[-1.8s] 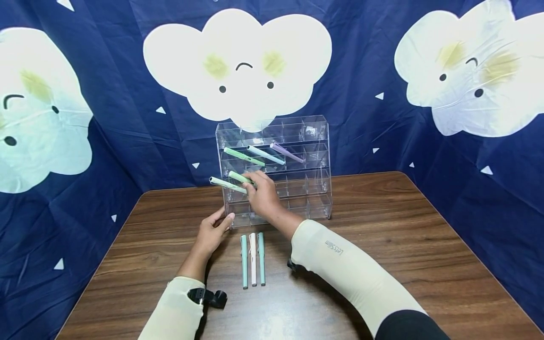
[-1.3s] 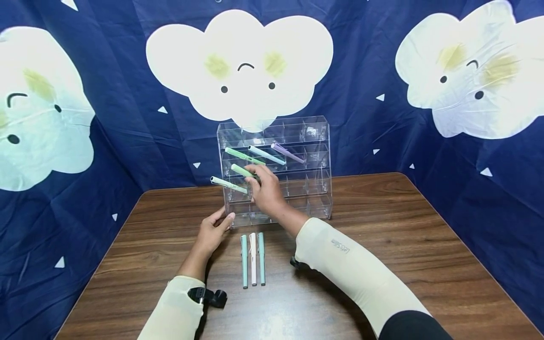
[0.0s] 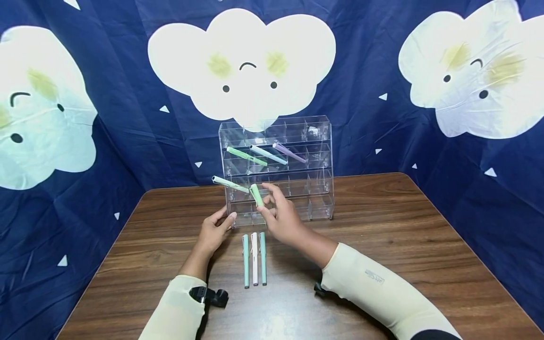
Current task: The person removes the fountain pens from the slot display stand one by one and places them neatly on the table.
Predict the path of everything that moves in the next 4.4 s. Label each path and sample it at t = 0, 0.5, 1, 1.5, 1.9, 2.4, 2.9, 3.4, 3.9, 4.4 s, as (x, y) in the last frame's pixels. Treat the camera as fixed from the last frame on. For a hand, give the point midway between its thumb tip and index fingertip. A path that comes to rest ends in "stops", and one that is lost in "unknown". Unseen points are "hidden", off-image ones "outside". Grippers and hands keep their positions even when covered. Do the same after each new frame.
light green fountain pen: (261, 205) (269, 221) (271, 237) (272, 246) (271, 251) (271, 255) stops
right hand: (251, 196) (255, 202) (260, 220) (260, 230) (260, 236) (259, 240) stops

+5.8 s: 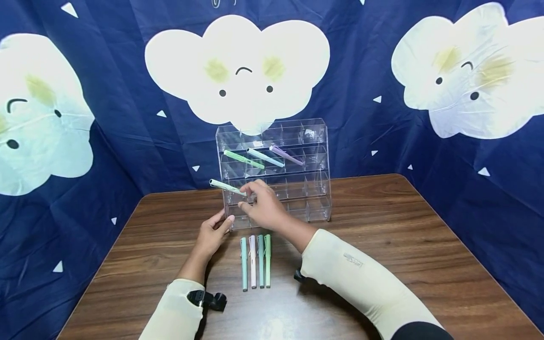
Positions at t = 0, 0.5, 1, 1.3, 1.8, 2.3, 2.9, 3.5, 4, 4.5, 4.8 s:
cream white fountain pen: (228, 187) (228, 187) (228, 188) (228, 188) (231, 186) (229, 181) (233, 186) (250, 209) (260, 226) (271, 236) (273, 242)
right hand: (232, 199) (223, 187) (218, 186) (217, 187) (218, 183) (213, 178) (218, 187) (235, 200) (245, 206) (254, 220) (261, 224)

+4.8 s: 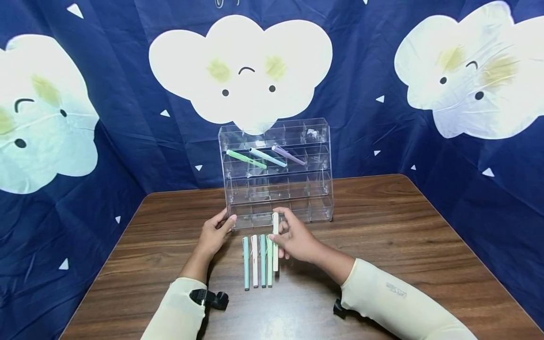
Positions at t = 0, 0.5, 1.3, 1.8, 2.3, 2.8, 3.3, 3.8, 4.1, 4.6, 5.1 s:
cream white fountain pen: (275, 242) (278, 249) (278, 256) stops
right hand: (263, 223) (267, 234) (266, 241) (266, 243) (267, 244) (266, 243) (267, 239) (269, 239) (270, 235) (275, 224) (283, 192)

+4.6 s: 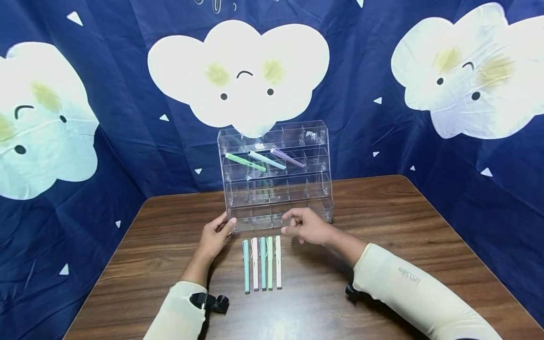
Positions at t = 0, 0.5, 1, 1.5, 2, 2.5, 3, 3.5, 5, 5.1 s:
purple fountain pen: (288, 158) (288, 158) (288, 158) (288, 158) (287, 158) (286, 157) (284, 154) (285, 146) (288, 194) (288, 198)
right hand: (274, 226) (282, 194) (294, 162) (287, 152) (280, 156) (274, 157) (277, 155) (277, 145) (271, 176) (272, 180)

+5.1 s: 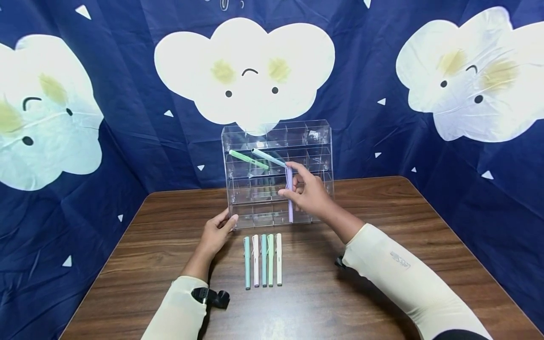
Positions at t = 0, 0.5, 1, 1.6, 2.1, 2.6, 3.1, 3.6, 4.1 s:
purple fountain pen: (290, 195) (289, 207) (292, 224) (291, 245) (289, 251) (287, 256) stops
right hand: (275, 178) (279, 191) (281, 208) (278, 230) (277, 238) (276, 243) stops

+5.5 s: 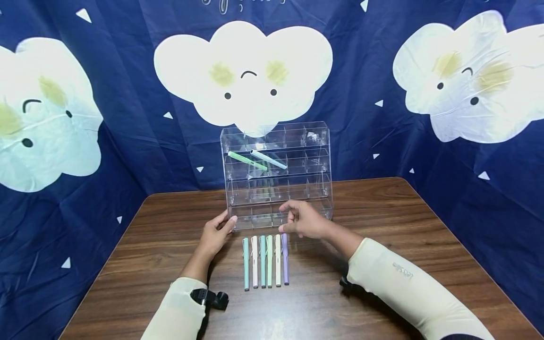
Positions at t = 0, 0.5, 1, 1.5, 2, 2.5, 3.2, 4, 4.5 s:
pale blue fountain pen: (269, 160) (269, 160) (269, 160) (268, 159) (268, 160) (268, 159) (270, 147) (271, 141) (278, 179)
right hand: (272, 221) (266, 193) (263, 161) (259, 156) (256, 157) (256, 158) (259, 146) (262, 135) (268, 162)

